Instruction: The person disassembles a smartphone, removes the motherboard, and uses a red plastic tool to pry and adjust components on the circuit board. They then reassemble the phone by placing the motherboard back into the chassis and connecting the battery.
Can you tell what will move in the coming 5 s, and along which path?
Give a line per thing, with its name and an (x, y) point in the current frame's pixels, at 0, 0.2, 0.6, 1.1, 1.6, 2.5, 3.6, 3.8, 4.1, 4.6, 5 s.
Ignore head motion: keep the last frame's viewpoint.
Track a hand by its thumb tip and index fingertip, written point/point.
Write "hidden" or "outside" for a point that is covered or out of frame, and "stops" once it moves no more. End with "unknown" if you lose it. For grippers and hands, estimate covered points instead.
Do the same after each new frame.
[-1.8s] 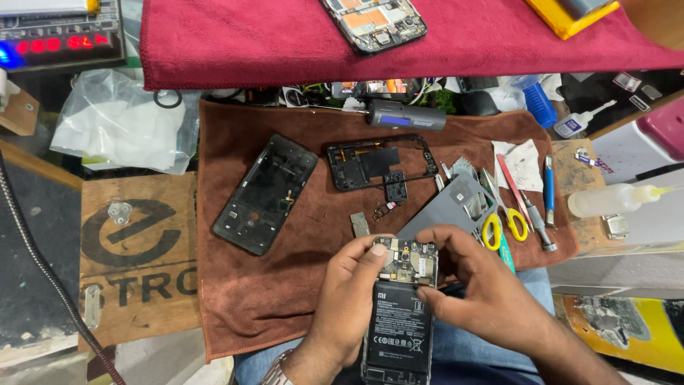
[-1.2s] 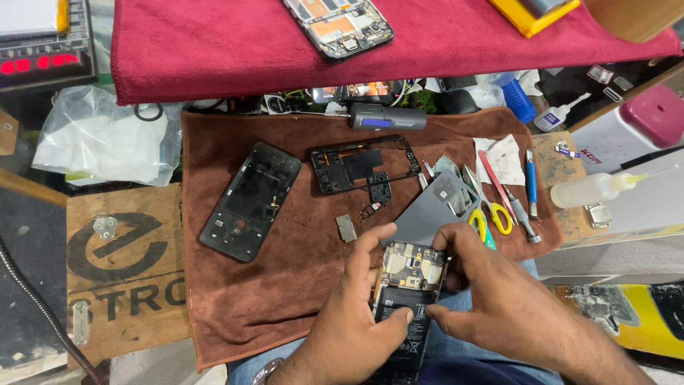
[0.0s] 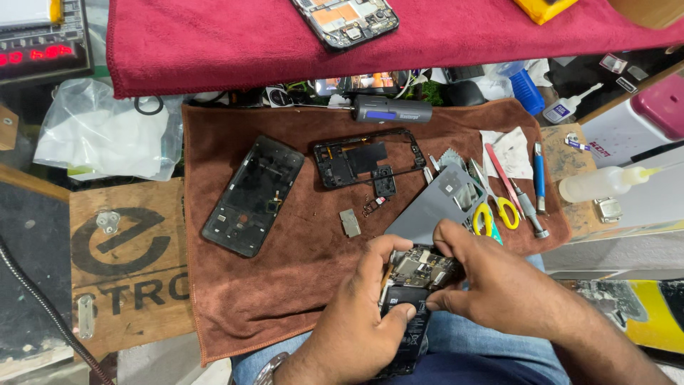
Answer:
opened smartphone chassis with battery: (406, 312) (404, 311) (398, 310) (395, 306) (389, 291) (427, 304) (410, 297) (410, 296) (414, 297) (420, 299) (420, 300)
phone motherboard: (420, 268) (418, 267) (409, 262) (403, 257) (406, 287) (436, 330) (426, 310) (425, 310) (428, 315) (430, 324) (434, 327)
small metal shield plate: (349, 222) (349, 222) (349, 222) (349, 222) (349, 222) (366, 220) (471, 230) (455, 238) (433, 281) (427, 298) (424, 308)
left hand: (412, 310)/(408, 241) (409, 309)/(407, 244) (405, 305)/(401, 244) (399, 298)/(386, 231) (391, 299)/(389, 284) (399, 338)/(413, 322) (420, 328)/(405, 244) (420, 329)/(405, 245) (426, 347)/(411, 246) (444, 364)/(421, 253) (441, 367)/(419, 254)
right hand: (428, 306)/(440, 257) (430, 303)/(440, 255) (437, 273)/(442, 258) (433, 262)/(434, 250) (447, 229)/(445, 216) (376, 234)/(364, 216) (486, 242)/(473, 223) (484, 247)/(469, 232) (466, 290)/(456, 269) (445, 326)/(433, 293) (448, 312)/(430, 300)

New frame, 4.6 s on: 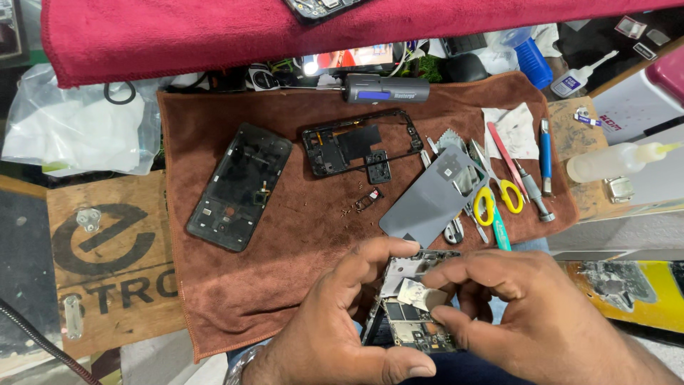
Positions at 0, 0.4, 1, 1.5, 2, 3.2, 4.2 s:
small metal shield plate: (420, 295) (417, 307) (403, 313) (399, 312) (398, 312) (400, 310) (417, 287)
left hand: (435, 374)/(414, 246) (432, 376)/(412, 248) (429, 380)/(412, 249) (429, 378)/(412, 248) (429, 377)/(410, 245) (425, 376)/(409, 246) (423, 368)/(409, 241)
right hand: (442, 321)/(430, 286) (445, 307)/(426, 294) (431, 329)/(417, 302) (433, 332)/(411, 299) (434, 332)/(405, 301) (438, 346)/(415, 298) (445, 304)/(428, 283)

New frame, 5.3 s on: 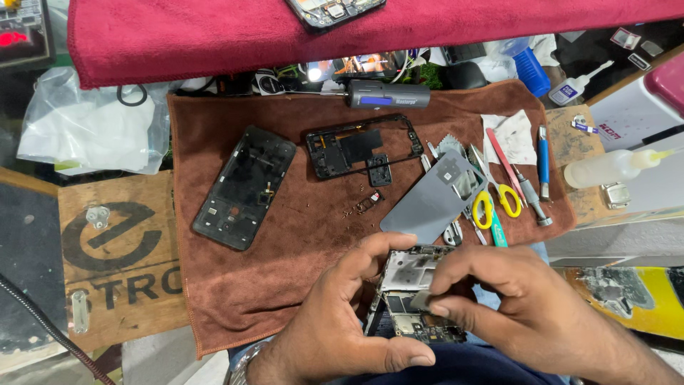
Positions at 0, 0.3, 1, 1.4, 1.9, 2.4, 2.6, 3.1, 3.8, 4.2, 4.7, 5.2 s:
opened smartphone chassis with battery: (406, 295) (404, 293) (401, 292) (401, 292) (401, 293) (399, 297) (400, 299) (400, 294) (399, 295) (401, 300) (394, 305) (399, 290)
phone motherboard: (422, 319) (417, 316) (415, 317) (414, 317) (414, 318) (409, 309) (406, 306) (406, 303) (407, 301) (406, 290) (408, 262) (408, 259)
small metal shield plate: (423, 302) (422, 303) (397, 294) (399, 302) (398, 304) (397, 299) (396, 296) hidden hidden hidden hidden hidden
left hand: (425, 363)/(412, 241) (427, 362)/(412, 239) (426, 363)/(414, 239) (432, 364)/(412, 239) (429, 363)/(414, 240) (422, 348)/(405, 234) (430, 353)/(407, 235) (400, 318)/(412, 236) (401, 318)/(412, 236) (404, 315)/(410, 232) (395, 271)/(410, 241) (389, 262)/(403, 249)
right hand: (441, 313)/(431, 290) (442, 327)/(420, 296) (432, 316)/(413, 294) (439, 332)/(415, 309) (452, 338)/(413, 313) (436, 343)/(408, 297) (434, 325)/(417, 294) (415, 319)/(405, 284) (422, 317)/(407, 280) (423, 306)/(419, 265) (439, 259)/(439, 249) (427, 258)/(414, 249)

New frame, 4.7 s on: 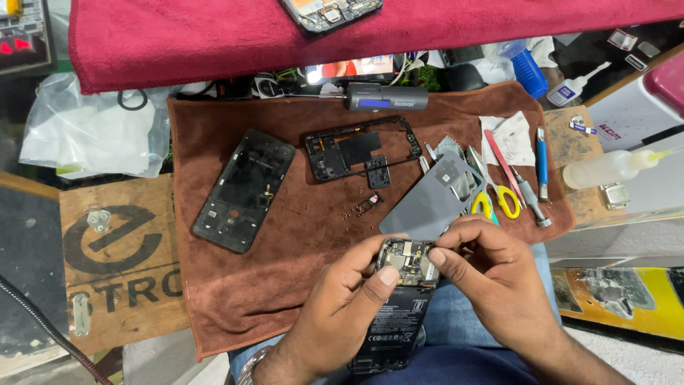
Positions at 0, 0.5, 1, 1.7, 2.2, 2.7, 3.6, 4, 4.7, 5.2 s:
opened smartphone chassis with battery: (394, 306) (400, 291) (402, 290) (400, 299) (403, 295) (406, 286) (389, 289) (388, 287) (393, 288) (399, 291)
phone motherboard: (408, 263) (408, 260) (410, 262) (408, 263) (410, 270) (408, 277) (394, 250) (391, 248) (394, 247) (403, 252)
left hand: (395, 273)/(410, 242) (389, 263)/(403, 251) (389, 261)/(402, 260) (393, 266)/(404, 265) (391, 262)/(408, 262) (402, 274)/(408, 269) (369, 245)/(386, 245) (374, 250)/(389, 240) (377, 249)/(390, 243) (385, 254)/(394, 252)
right hand: (439, 260)/(440, 250) (428, 260)/(415, 250) (422, 269)/(418, 254) (428, 274)/(430, 243) (428, 273)/(423, 264) (423, 278)/(422, 270) (412, 260)/(399, 257) (418, 270)/(399, 249) (409, 268)/(401, 250) (411, 267)/(402, 251)

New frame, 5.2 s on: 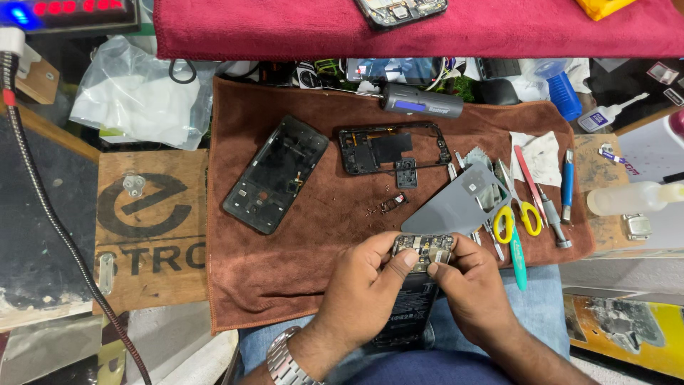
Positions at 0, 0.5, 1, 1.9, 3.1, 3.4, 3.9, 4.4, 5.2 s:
opened smartphone chassis with battery: (414, 292) (417, 294) (388, 262) (306, 259) stops
phone motherboard: (423, 253) (426, 253) (419, 241) (333, 232) stops
small fingerprint sensor with flex cable: (295, 185) (295, 185) (295, 185) hidden (390, 261) (399, 255) (398, 260) (401, 253) (352, 249)
left hand: (413, 251)/(420, 250) (418, 255)/(419, 244) (376, 266)/(371, 226) (290, 208)/(288, 196) (391, 265)/(383, 251) (396, 261)/(393, 249) (390, 252)/(380, 241) (365, 232)/(356, 222) (307, 229)/(296, 211)
right hand: (430, 269)/(423, 253) (435, 265)/(427, 249) (447, 253)/(435, 234) (432, 260)/(425, 241) (404, 266)/(399, 261) (413, 258)/(404, 264) (400, 274)/(402, 253) (404, 267)/(409, 252) (353, 258)/(366, 249)

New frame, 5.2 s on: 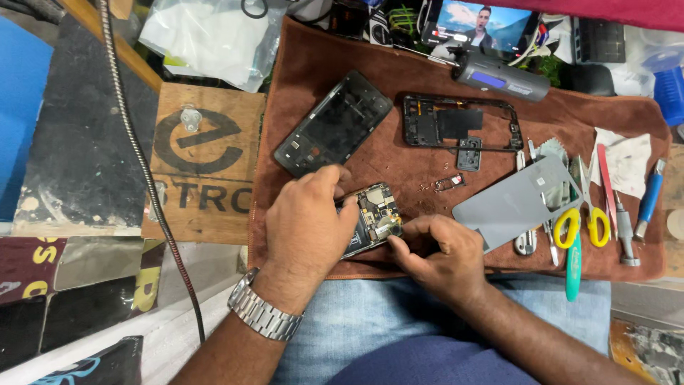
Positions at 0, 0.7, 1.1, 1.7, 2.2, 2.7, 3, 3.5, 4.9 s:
small fingerprint sensor with flex cable: (393, 228) (393, 227) (389, 228) (371, 217) (369, 217) (369, 218) (371, 219) (373, 227) (398, 211)
left hand: (352, 199)/(344, 178) (354, 198)/(345, 179) (354, 198)/(345, 180) (354, 195)/(342, 177) (360, 200)/(345, 178) (362, 200)/(349, 179) (355, 192)/(349, 179) (348, 192)/(345, 186) (358, 209)/(357, 198)
right hand: (393, 237)/(408, 231) (393, 237)/(406, 228) (386, 242)/(403, 233) (367, 231)/(383, 219) (366, 231)/(383, 220) (367, 232)/(383, 220) (369, 231)/(384, 221) (371, 238)/(387, 228) (402, 223)/(408, 215)

